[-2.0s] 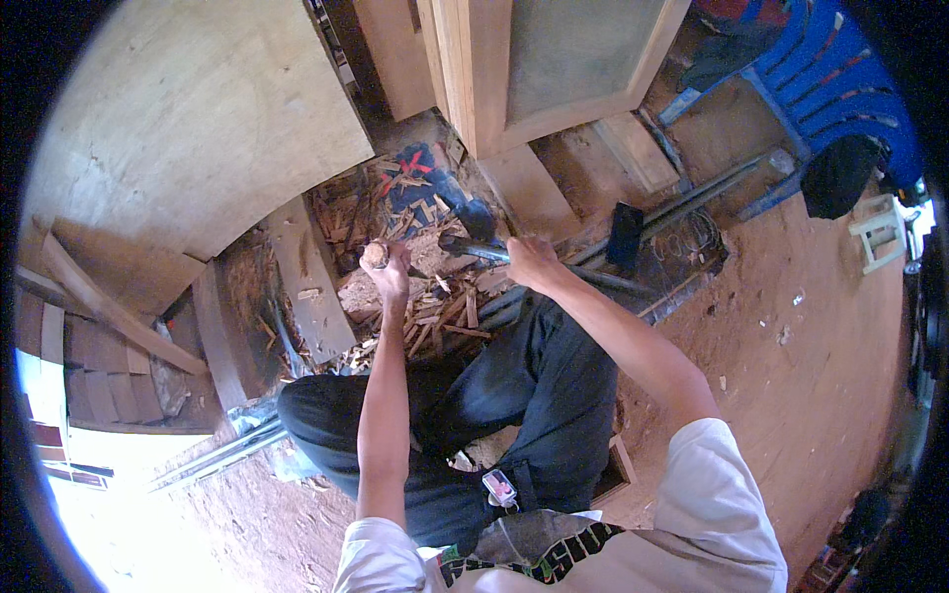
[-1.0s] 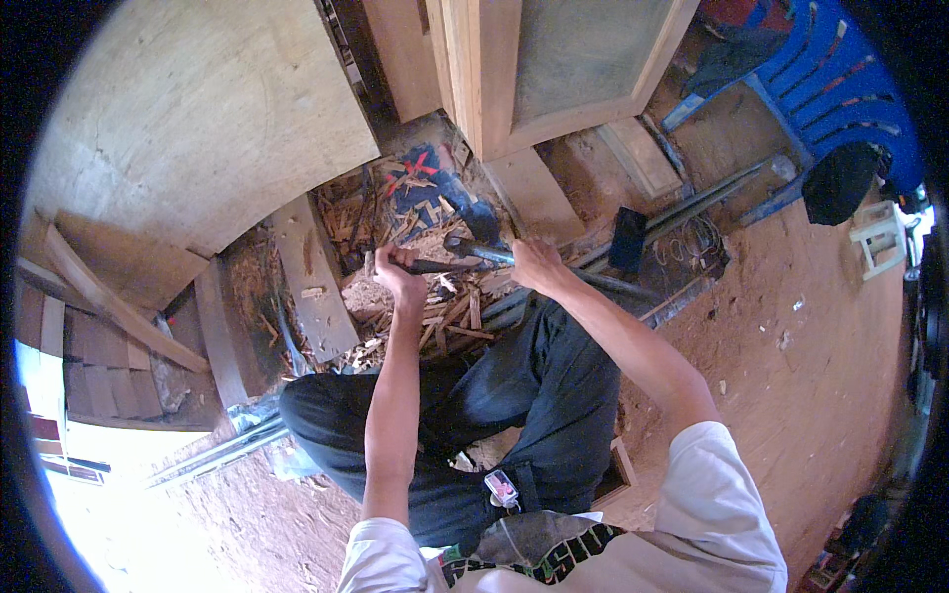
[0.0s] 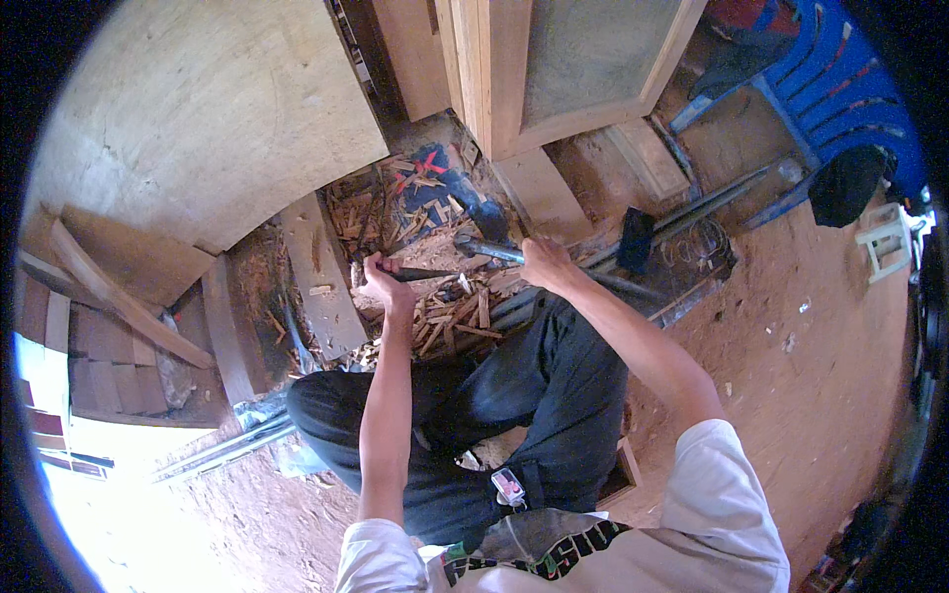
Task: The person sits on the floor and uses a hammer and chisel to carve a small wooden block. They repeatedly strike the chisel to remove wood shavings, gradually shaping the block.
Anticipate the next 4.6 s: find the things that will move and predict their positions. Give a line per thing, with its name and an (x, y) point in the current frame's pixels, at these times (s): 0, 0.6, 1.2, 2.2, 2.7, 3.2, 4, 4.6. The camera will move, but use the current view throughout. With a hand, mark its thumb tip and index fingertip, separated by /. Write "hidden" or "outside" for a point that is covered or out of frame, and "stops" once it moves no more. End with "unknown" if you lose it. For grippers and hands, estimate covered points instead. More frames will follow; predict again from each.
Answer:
claw hammer with blue handle: (523, 258) (523, 257) (523, 258) (523, 258) (529, 261) (533, 260) (529, 225) (485, 224)
wooden-handled chisel: (400, 273) (392, 271) (386, 284) (399, 266) (405, 272) (404, 275) (417, 270) (435, 261)
left hand: (380, 253)/(376, 263) (401, 250)/(388, 259) (393, 262)/(387, 272) (411, 247)/(403, 257) (418, 255)/(418, 266) (427, 263)/(425, 271) (436, 261)/(434, 265) (454, 261)/(448, 261)
right hand: (529, 264)/(532, 259) (530, 265)/(534, 260) (530, 265)/(533, 259) (531, 266)/(534, 260) (530, 269)/(537, 262) (537, 267)/(542, 260) (525, 240)/(537, 238) (490, 242)/(504, 239)

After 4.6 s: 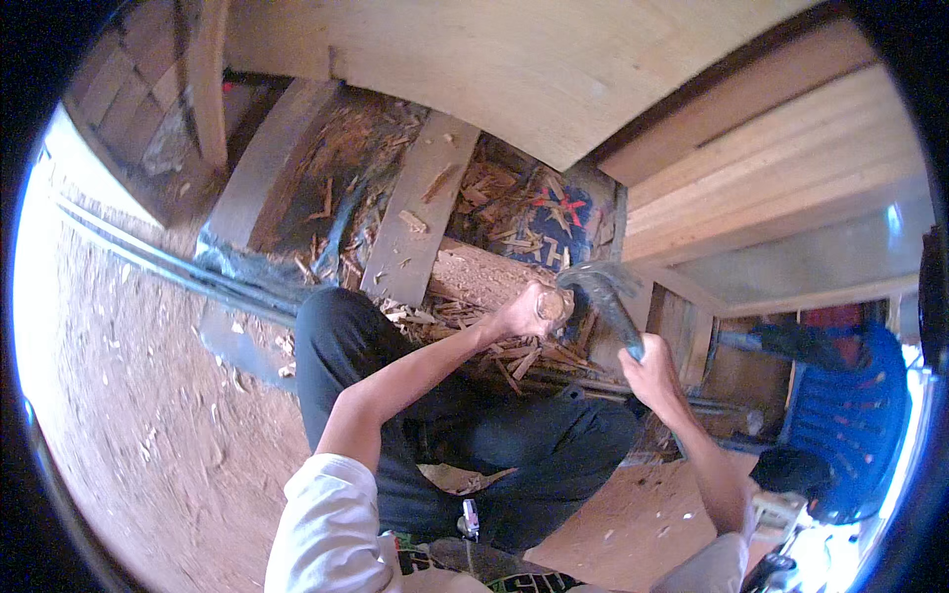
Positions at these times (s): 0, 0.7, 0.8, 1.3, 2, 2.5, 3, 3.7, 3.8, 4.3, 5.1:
claw hammer with blue handle: (629, 335) (684, 338) (739, 353) (682, 328) (699, 327) (675, 331) (665, 321) (683, 323) (627, 332) (625, 335) (691, 306)
left hand: (559, 321)/(555, 316) (563, 316)/(553, 312) (563, 316)/(554, 313) (564, 309)/(556, 310) (559, 304)/(549, 303) stops
right hand: (622, 351)/(630, 356) (667, 349)/(677, 352) (702, 347)/(709, 350) (665, 343)/(670, 351) (670, 326)/(676, 345) (657, 340)/(665, 353) (652, 334)/(660, 344) (656, 321)/(668, 331) (630, 333)/(642, 342) (625, 338)/(635, 343) (662, 310)/(668, 320)

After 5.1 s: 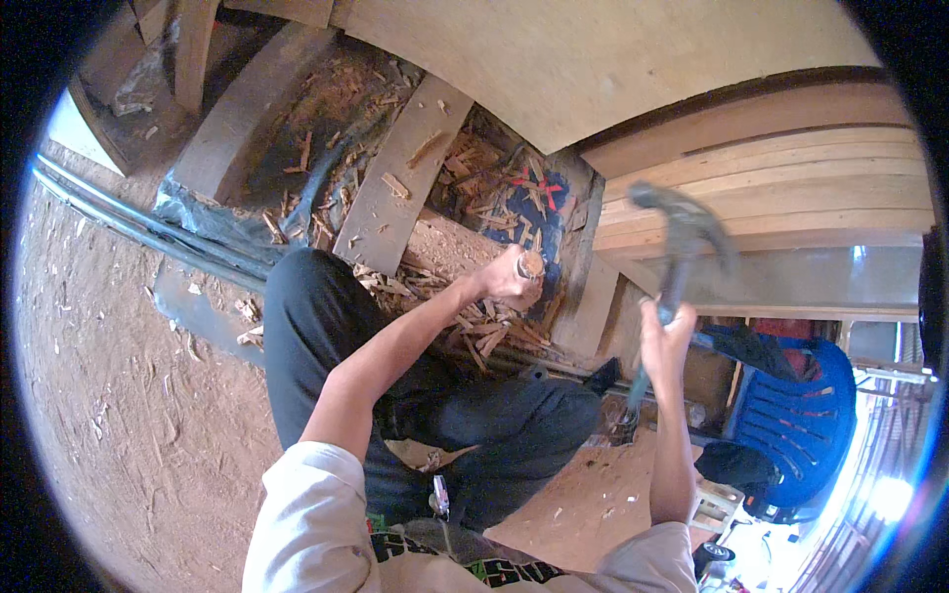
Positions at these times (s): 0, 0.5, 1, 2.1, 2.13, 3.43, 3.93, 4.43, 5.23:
claw hammer with blue handle: (669, 304) (594, 329) (564, 341) (557, 330) (557, 332) (555, 326) stops
wooden-handled chisel: (525, 270) (521, 262) (513, 253) (511, 249) (511, 249) (504, 257) (501, 251) (502, 245) (490, 256)
left hand: (534, 283)/(529, 281) (532, 278)/(527, 260) (527, 267)/(525, 259) (523, 257)/(520, 250) (523, 256)/(521, 250) (528, 238)/(520, 237) (525, 225)/(517, 234) (525, 224)/(516, 227) (511, 234)/(502, 239)
right hand: (642, 304)/(645, 314) (581, 335)/(590, 346) (562, 349)/(570, 348) (558, 338)/(561, 337) (558, 338)/(561, 337) (555, 334)/(558, 333) (551, 325)/(557, 320) (548, 325)/(555, 319) (549, 329)/(553, 326)

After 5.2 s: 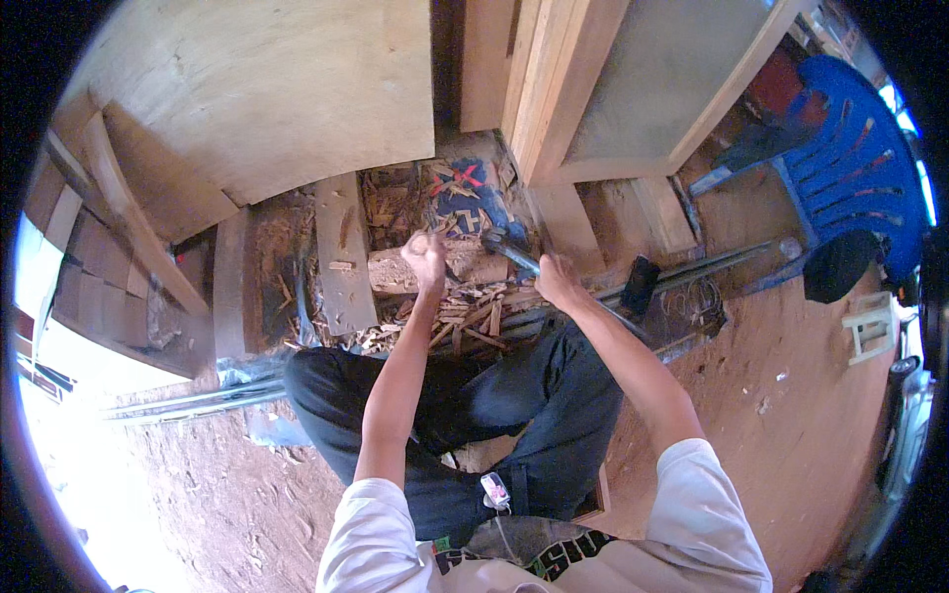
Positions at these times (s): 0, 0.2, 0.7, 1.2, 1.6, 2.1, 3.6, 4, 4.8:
claw hammer with blue handle: (540, 270) (538, 272) (532, 275) (532, 273) (531, 277) (532, 274) (531, 274) (565, 264) (588, 255)
wooden-handled chisel: (433, 259) (429, 259) (433, 279) (437, 293) (420, 271) (441, 263) (449, 269) (482, 289) (495, 267)
left hand: (434, 233)/(431, 241) (426, 235)/(417, 239) (447, 257)/(418, 261) (452, 273)/(426, 274) (426, 248)/(404, 252) (453, 239)/(441, 243) (463, 257)/(455, 253) (496, 277)/(488, 274) (515, 265)/(503, 255)
right hand: (541, 276)/(545, 271) (540, 274)/(542, 270) (535, 279)/(538, 275) (539, 270)/(538, 269) (539, 275)/(538, 274) (541, 276)/(540, 269) (536, 279)/(537, 271) (555, 270)/(566, 264) (585, 267)/(598, 272)

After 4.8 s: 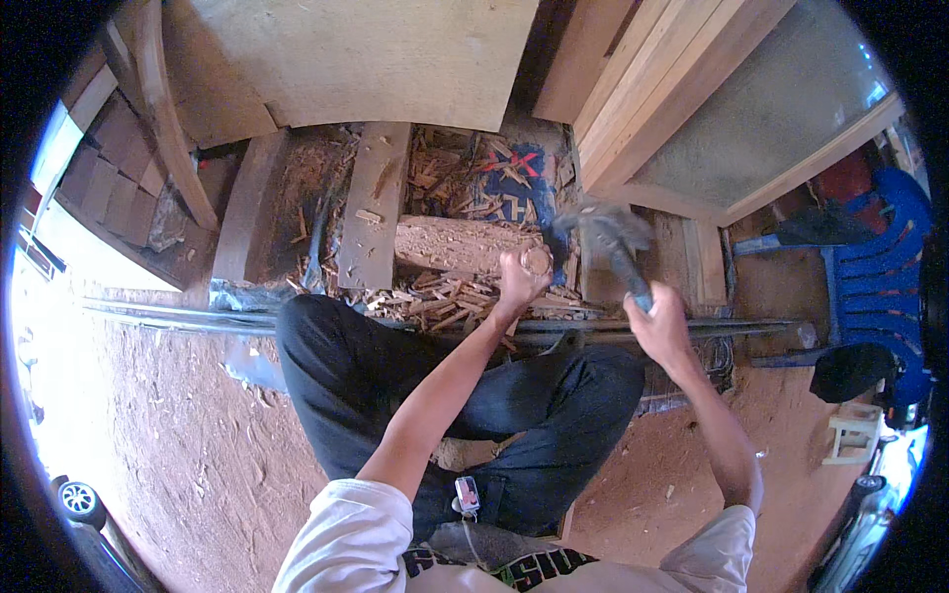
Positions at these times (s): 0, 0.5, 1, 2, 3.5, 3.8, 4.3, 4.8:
claw hammer with blue handle: (636, 286) (638, 286) (608, 280) (582, 293) (583, 292) (618, 303) (641, 308) (620, 288)
wooden-handled chisel: (531, 265) (528, 258) (508, 235) (468, 246) (513, 285) (532, 277) (536, 262) (502, 233)
left hand: (553, 270)/(542, 256) (550, 261)/(535, 245) (526, 231)/(519, 226) (465, 212)/(458, 226) (530, 276)/(525, 273) (543, 263)/(534, 271) (554, 258)/(544, 259) (523, 226)/(513, 223)
right hand: (629, 298)/(640, 307) (631, 296)/(640, 302) (599, 291)/(610, 290) (583, 301)/(586, 296) (585, 302)/(589, 294) (613, 310)/(620, 307) (627, 314)/(636, 307) (611, 297)/(622, 298)

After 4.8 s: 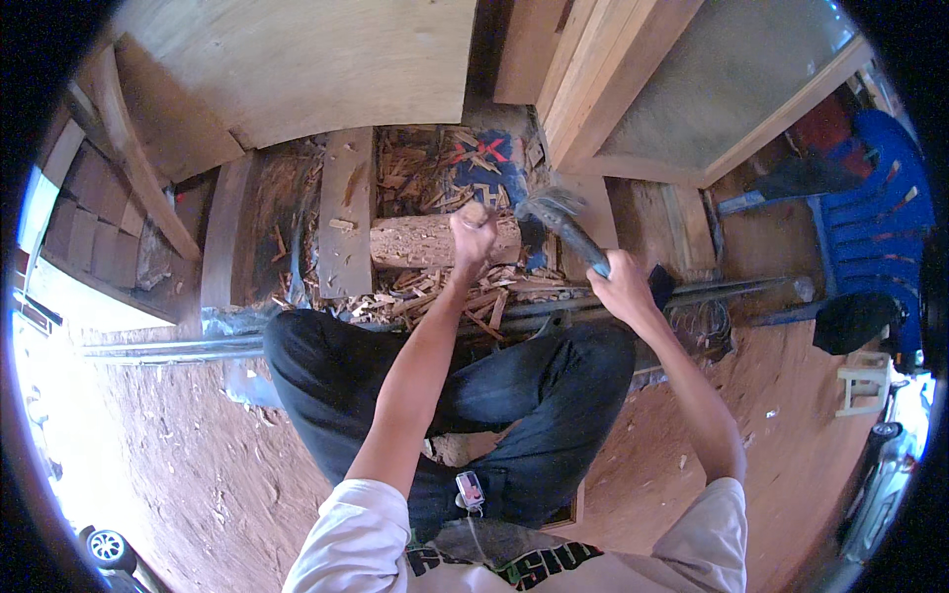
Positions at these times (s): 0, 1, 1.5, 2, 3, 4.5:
claw hammer with blue handle: (599, 262) (564, 274) (557, 287) (568, 291) (570, 288) (571, 297)
wooden-handled chisel: (474, 222) (452, 261) (339, 294) (341, 300) (390, 312) (347, 251)
left hand: (496, 213)/(485, 212) (450, 235)/(433, 239) (335, 266)/(338, 287) (350, 279)/(353, 292) (407, 304)/(395, 308) (340, 228)/(348, 236)
right hand: (591, 273)/(603, 273) (565, 282)/(571, 275) (559, 288)/(558, 279) (562, 296)/(559, 286) (553, 303)/(565, 283) (558, 308)/(576, 306)

